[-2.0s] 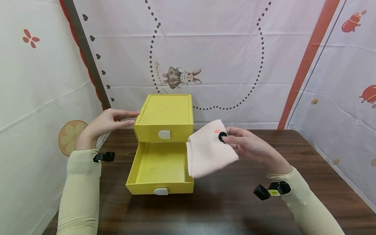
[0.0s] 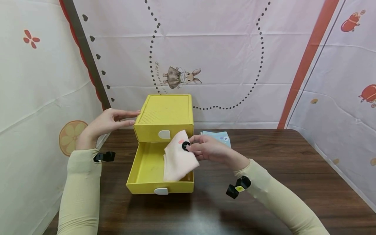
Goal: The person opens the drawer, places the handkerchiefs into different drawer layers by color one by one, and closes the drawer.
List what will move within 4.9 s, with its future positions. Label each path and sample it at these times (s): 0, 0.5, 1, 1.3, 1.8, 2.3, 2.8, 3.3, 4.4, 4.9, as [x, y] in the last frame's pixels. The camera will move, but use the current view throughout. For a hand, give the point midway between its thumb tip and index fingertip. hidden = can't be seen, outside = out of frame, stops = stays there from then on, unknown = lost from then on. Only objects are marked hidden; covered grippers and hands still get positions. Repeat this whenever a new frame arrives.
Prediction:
pink folded handkerchief: [179, 157] [178, 157] [171, 158] [168, 160] [170, 165] [170, 165] [169, 166] [168, 166] stops
right hand: [184, 148] [183, 148] [176, 149] [174, 151] [178, 158] [178, 159] [178, 159] [176, 158] [179, 156] [182, 155]

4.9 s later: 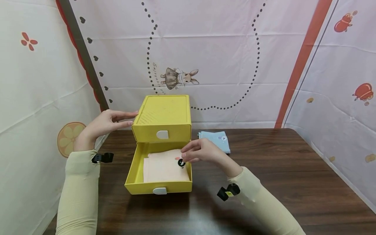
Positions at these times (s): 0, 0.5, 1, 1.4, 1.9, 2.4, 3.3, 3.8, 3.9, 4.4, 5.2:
yellow drawer with white handle: [159, 185] [159, 185] [159, 185] [159, 185] [159, 185] [159, 185] [159, 186] [159, 185] [159, 184] [159, 178] [160, 169]
right hand: [180, 155] [178, 161] [173, 173] [172, 181] [168, 192] [164, 204] [161, 204] [160, 202] [160, 201] [159, 196] [159, 185]

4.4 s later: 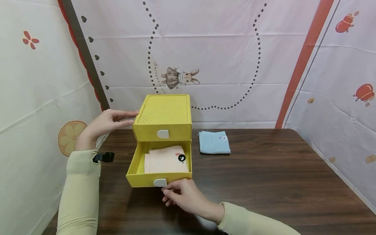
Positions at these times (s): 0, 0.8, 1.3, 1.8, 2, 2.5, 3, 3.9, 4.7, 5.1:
yellow drawer with white handle: [160, 178] [161, 169] [162, 165] [163, 159] [163, 158] [164, 155] [164, 151] [165, 148] stops
right hand: [159, 195] [159, 184] [161, 178] [162, 169] [163, 167] [164, 163] [164, 158] [165, 154] [165, 155] [166, 159]

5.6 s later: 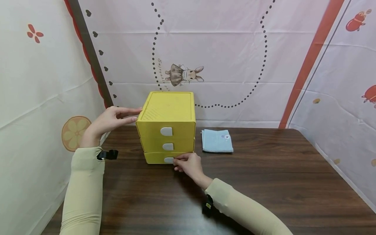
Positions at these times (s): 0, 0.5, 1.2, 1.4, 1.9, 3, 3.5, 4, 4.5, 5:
yellow drawer with white handle: [169, 158] [169, 158] [168, 159] [168, 160] [168, 163] [167, 169] [168, 170] [168, 172] stops
right hand: [171, 161] [170, 163] [171, 164] [170, 166] [170, 171] [171, 182] [170, 185] [170, 190] [170, 194] [169, 197]

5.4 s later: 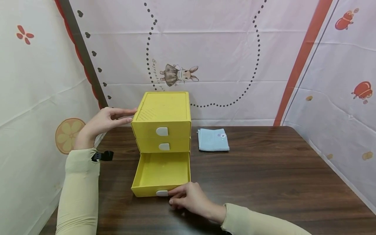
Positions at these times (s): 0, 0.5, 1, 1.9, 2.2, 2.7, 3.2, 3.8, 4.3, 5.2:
right hand: [165, 199] [164, 201] [165, 202] [186, 202] [195, 193] [209, 168] [218, 147] [222, 138] stops

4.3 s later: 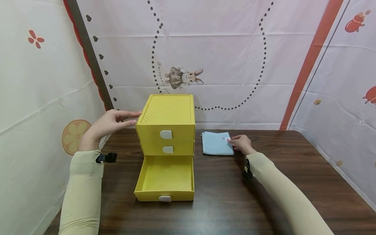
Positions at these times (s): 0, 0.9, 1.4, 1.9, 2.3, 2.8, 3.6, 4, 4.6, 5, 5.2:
light blue folded handkerchief: [217, 144] [217, 143] [217, 143] [214, 143] [215, 144] [218, 148] [218, 153] [218, 156] [212, 161] [205, 166] [200, 166]
right hand: [228, 141] [226, 140] [225, 138] [223, 137] [223, 137] [223, 139] [224, 144] [224, 147] [218, 151] [211, 154] [206, 155]

